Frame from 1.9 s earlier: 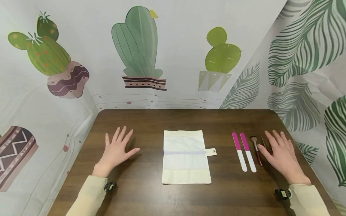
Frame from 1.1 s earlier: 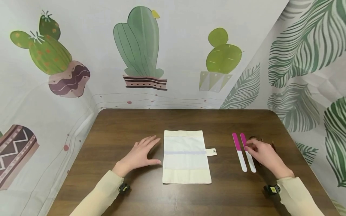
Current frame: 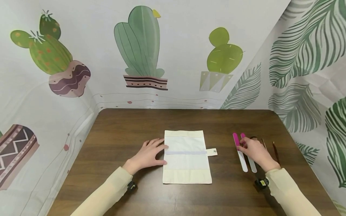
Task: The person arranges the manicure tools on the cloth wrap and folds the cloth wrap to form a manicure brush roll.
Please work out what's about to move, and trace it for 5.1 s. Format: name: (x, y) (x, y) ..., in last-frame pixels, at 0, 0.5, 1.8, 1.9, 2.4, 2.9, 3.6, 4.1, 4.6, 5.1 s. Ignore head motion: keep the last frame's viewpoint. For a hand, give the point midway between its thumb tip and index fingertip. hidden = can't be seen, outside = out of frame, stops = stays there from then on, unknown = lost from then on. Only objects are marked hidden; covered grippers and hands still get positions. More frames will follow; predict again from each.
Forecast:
pink and white nail file: (240, 152) (239, 152) (237, 151) (237, 151) (235, 149) (230, 145) (218, 136) (206, 133) (193, 132) (183, 132)
right hand: (241, 147) (240, 148) (238, 150) (238, 150) (238, 146) (233, 140) (220, 131) (207, 127) (195, 127) (184, 127)

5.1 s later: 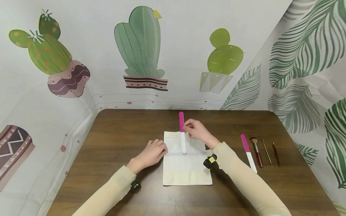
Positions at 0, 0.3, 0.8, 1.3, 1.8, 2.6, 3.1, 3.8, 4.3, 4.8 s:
pink and white nail file: (183, 133) (178, 133) (173, 135) (173, 132) (171, 137) (171, 143) (170, 145) (170, 151) (170, 152) (170, 154)
right hand: (184, 128) (180, 129) (176, 130) (176, 128) (174, 133) (173, 129) (172, 132) (172, 137) (172, 139) (171, 141)

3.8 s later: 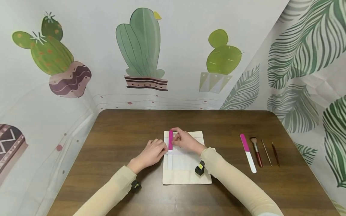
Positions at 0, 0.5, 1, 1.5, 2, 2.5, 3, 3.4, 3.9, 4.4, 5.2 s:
pink and white nail file: (170, 150) (170, 152) (170, 154) (170, 157) (171, 158) stops
left hand: (166, 152) (166, 152) (166, 153) (166, 152) (166, 153) (167, 153) (171, 155) (174, 157) stops
right hand: (172, 137) (172, 138) (171, 140) (171, 143) (172, 145) (172, 145) (179, 144) (186, 144) (197, 144) (211, 143) (229, 141)

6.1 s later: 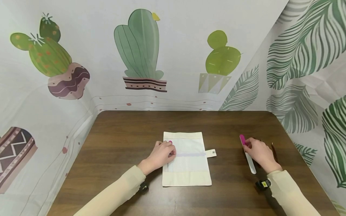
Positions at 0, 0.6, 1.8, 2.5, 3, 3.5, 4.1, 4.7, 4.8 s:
pink and white nail file: (248, 154) (247, 154) (243, 154) (240, 150) (237, 145) (235, 145) (232, 144) (222, 139) (220, 139)
right hand: (246, 146) (247, 149) (244, 151) (241, 146) (239, 131) (239, 132) (237, 131) (229, 125) (226, 124)

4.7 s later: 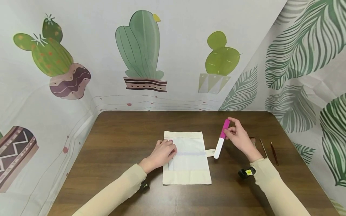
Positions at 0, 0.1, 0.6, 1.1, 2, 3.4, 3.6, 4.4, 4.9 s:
pink and white nail file: (222, 139) (219, 138) (209, 136) (195, 134) (186, 133) (181, 142) (181, 143) (180, 148) (180, 151)
right hand: (228, 124) (226, 124) (214, 121) (201, 120) (192, 119) (185, 127) (185, 128) (183, 133) (182, 136)

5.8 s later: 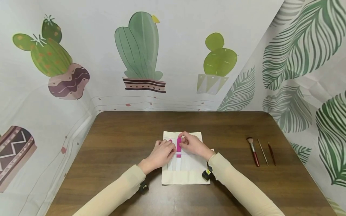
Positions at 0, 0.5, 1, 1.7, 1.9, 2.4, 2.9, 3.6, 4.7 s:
brush with red handle: (254, 151) (254, 151) (254, 151) (254, 151) (254, 151) (254, 151) (254, 151) (254, 151) (247, 149)
right hand: (180, 142) (180, 143) (180, 143) (194, 143) (201, 143) (215, 141) (232, 140) (252, 143) (247, 146)

